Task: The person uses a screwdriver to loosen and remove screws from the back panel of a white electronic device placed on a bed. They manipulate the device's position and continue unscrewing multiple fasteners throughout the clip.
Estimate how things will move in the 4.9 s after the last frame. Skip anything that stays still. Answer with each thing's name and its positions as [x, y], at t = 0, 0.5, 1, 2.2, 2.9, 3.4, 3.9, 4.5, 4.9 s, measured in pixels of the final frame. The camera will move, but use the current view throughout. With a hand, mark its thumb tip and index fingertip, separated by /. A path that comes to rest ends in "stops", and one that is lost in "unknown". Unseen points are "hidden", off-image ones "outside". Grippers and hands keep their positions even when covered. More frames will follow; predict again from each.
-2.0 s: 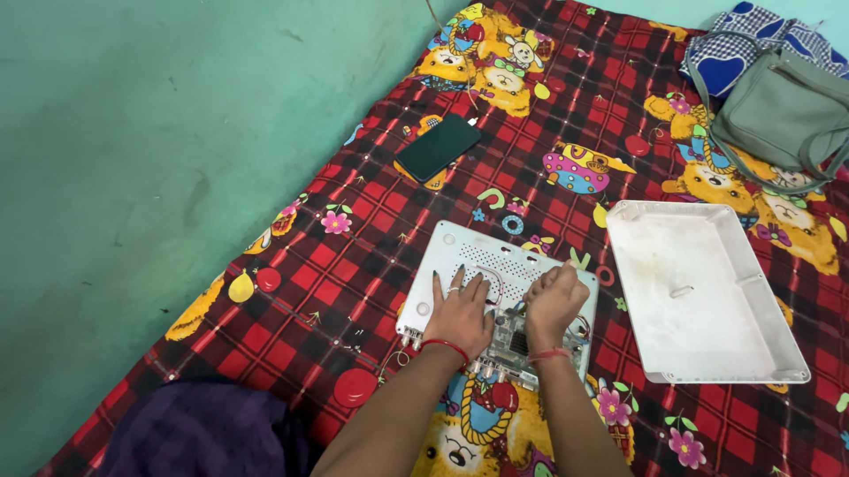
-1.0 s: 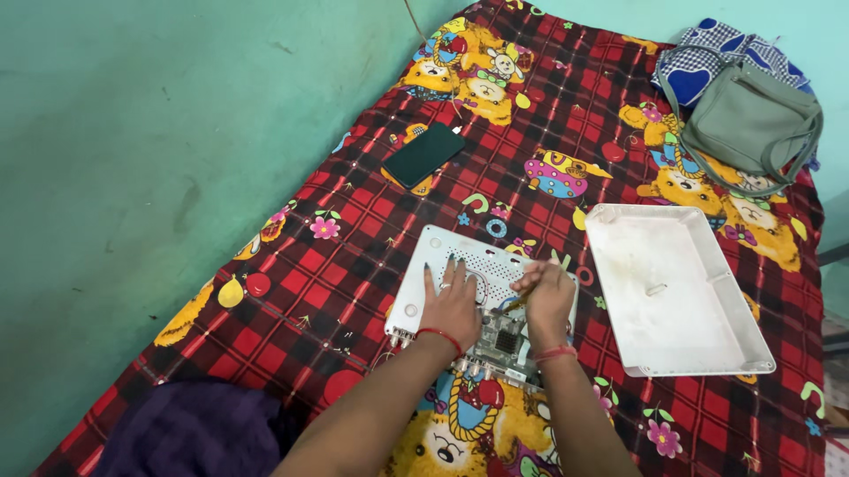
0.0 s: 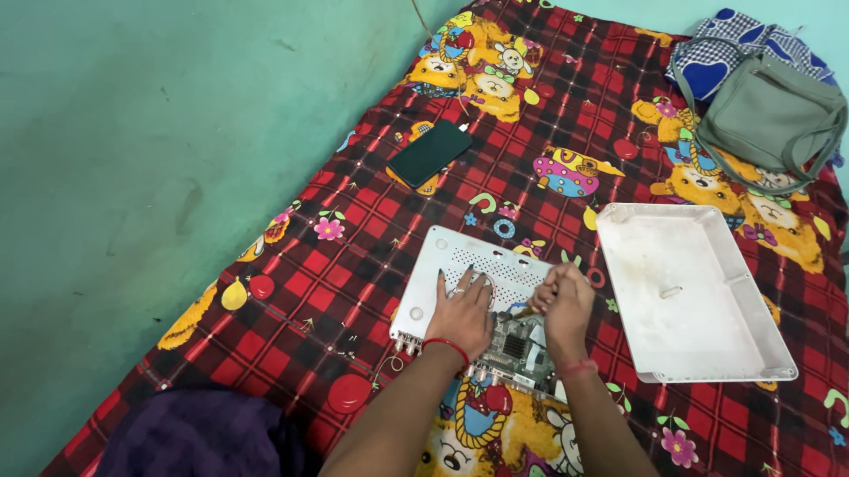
yellow-handled screwdriver: [527, 310] [546, 316] [542, 307] [544, 304] [541, 307] [538, 304] [535, 308] stops
right hand: [565, 271]/[551, 285] [574, 308]/[562, 313] [529, 298]/[545, 293] [535, 298]/[554, 296] [523, 302]/[558, 309] [525, 297]/[547, 301] [530, 299]/[537, 298] [531, 299]/[543, 297] [532, 306]/[540, 298]

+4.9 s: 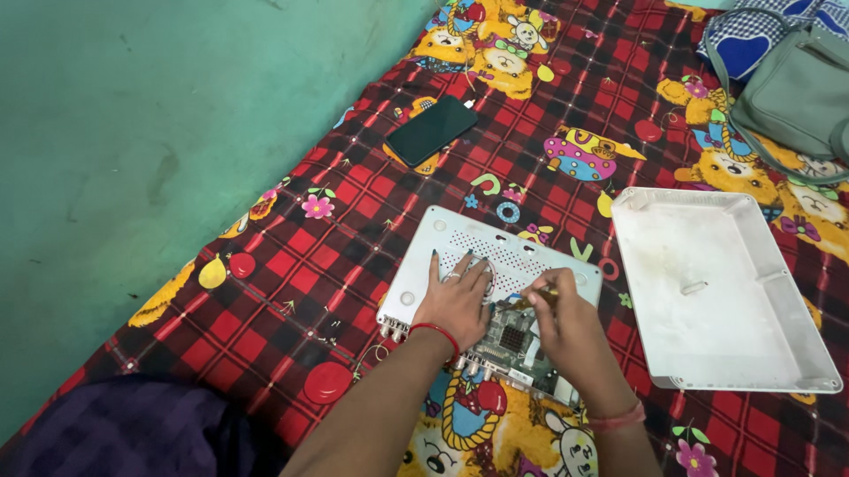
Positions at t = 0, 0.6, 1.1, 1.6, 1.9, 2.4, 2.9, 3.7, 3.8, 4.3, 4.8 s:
yellow-handled screwdriver: [533, 298] [577, 310] [548, 322] [572, 314] [589, 315] [588, 309] [596, 304] [602, 323] [600, 319] [620, 314] [602, 307]
left hand: [486, 308]/[485, 271] [485, 309]/[484, 274] [484, 310]/[484, 273] [485, 309]/[483, 273] [485, 309]/[484, 274] [484, 308]/[483, 273] [485, 308]/[485, 273] [486, 307]/[487, 273] [486, 307]/[487, 273] [487, 307]/[486, 272] [497, 319]/[488, 299]
right hand: [532, 293]/[542, 285] [578, 305]/[581, 299] [535, 317]/[544, 316] [565, 302]/[573, 302] [586, 303]/[591, 303] [590, 294]/[595, 296] [591, 293]/[599, 293] [601, 306]/[607, 310] [603, 303]/[609, 304] [628, 296]/[628, 298] [603, 293]/[610, 291]

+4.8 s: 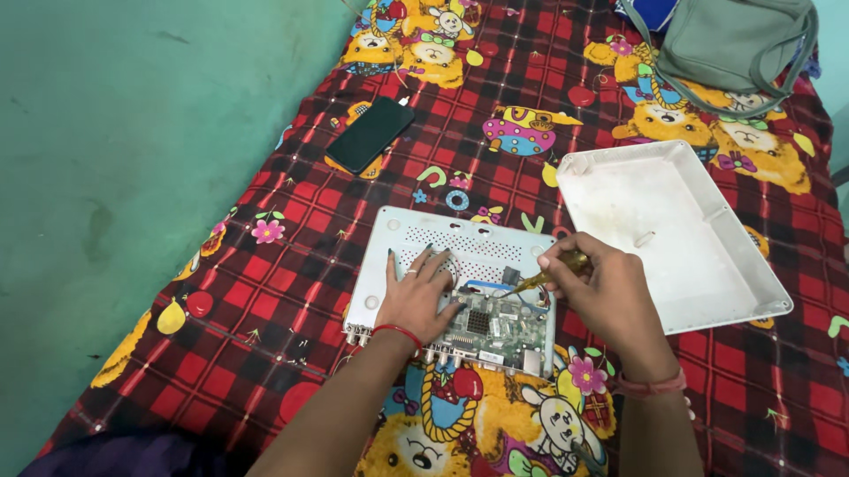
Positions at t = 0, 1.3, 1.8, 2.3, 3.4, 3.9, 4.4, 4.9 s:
yellow-handled screwdriver: [544, 276] [516, 280] [506, 280] [537, 271] [575, 289] [571, 306] [607, 285] [605, 288]
right hand: [541, 261]/[550, 259] [516, 270]/[521, 265] [506, 272]/[512, 267] [541, 256]/[549, 251] [590, 297]/[602, 285] [594, 288]/[590, 294] [625, 276]/[634, 270] [623, 279]/[627, 278]

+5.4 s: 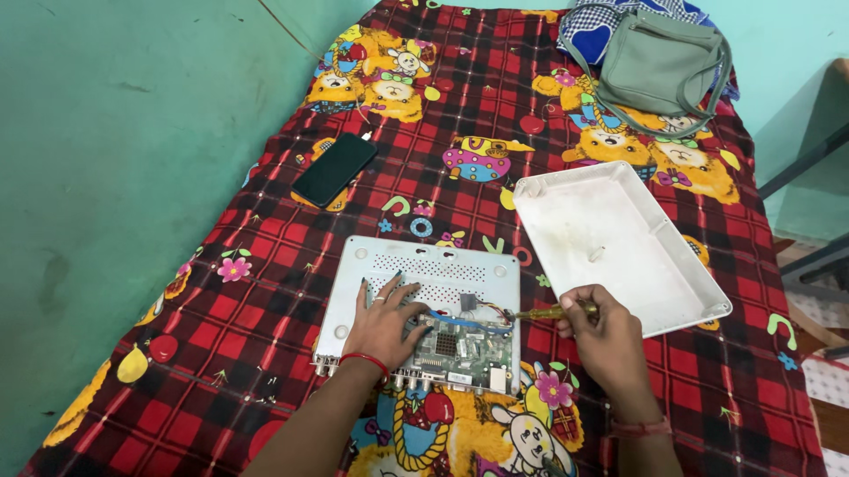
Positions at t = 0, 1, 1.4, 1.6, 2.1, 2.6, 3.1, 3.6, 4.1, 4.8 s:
yellow-handled screwdriver: [549, 313] [576, 295] [568, 303] [562, 307] [551, 318] [569, 306] [548, 316] [558, 309] stops
right hand: [566, 300]/[565, 303] [586, 290]/[592, 284] [580, 294]/[584, 288] [572, 295]/[575, 292] [553, 305]/[558, 299] [578, 296]/[582, 290] [552, 303]/[557, 296] [565, 297]/[572, 290] stops

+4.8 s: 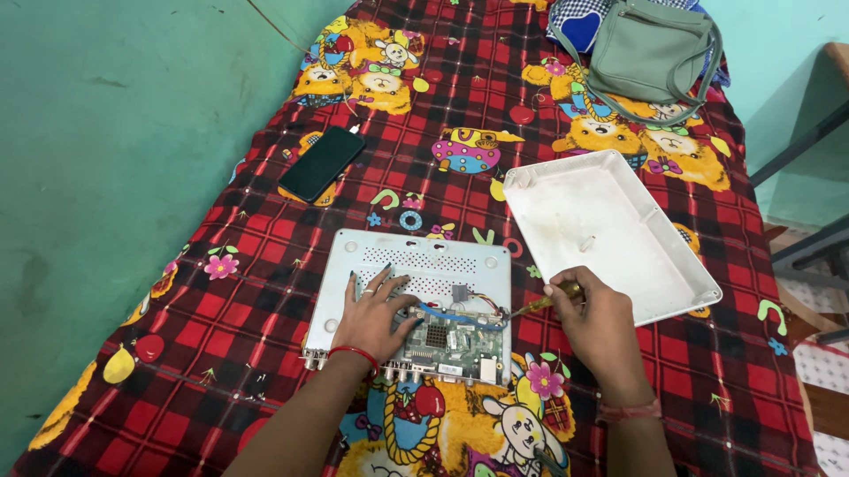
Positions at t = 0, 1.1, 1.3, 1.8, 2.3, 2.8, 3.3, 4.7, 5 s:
yellow-handled screwdriver: [543, 302] [538, 293] [536, 299] [520, 310] [519, 309] [512, 316] [509, 317] [491, 317] [492, 320]
right hand: [549, 288]/[557, 283] [542, 289]/[547, 280] [536, 292]/[540, 284] [518, 307]/[521, 300] [520, 303]/[524, 297] [511, 311]/[514, 306] [506, 312]/[509, 307] [494, 312]/[496, 307] [493, 315]/[495, 309]

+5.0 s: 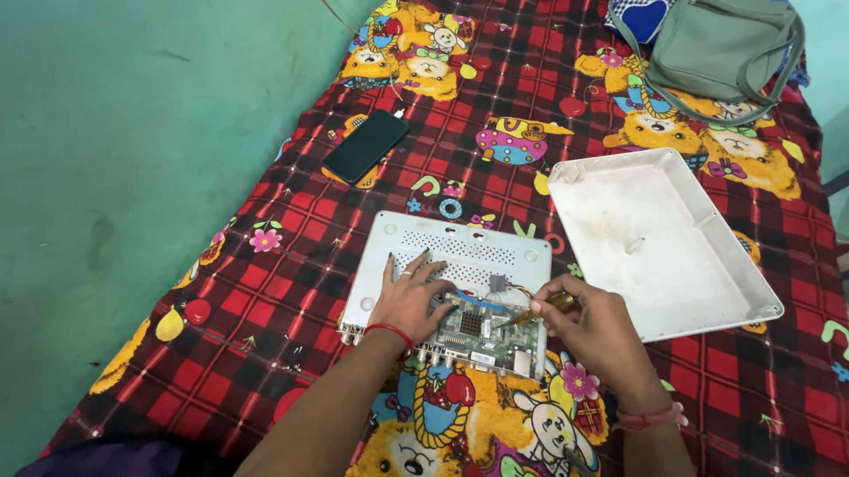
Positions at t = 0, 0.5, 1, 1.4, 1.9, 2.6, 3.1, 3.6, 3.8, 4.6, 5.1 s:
yellow-handled screwdriver: [533, 313] [530, 311] [525, 316] [546, 311] [558, 306] [535, 314] [528, 321] [531, 316] [521, 322] [511, 323] [496, 321]
right hand: [535, 308]/[537, 303] [531, 305]/[533, 300] [525, 312]/[528, 307] [552, 304]/[556, 301] [563, 302]/[566, 296] [539, 309]/[542, 302] [524, 317]/[527, 310] [532, 311]/[535, 305] [520, 319]/[523, 313] [506, 322]/[512, 310] [494, 328]/[493, 314]

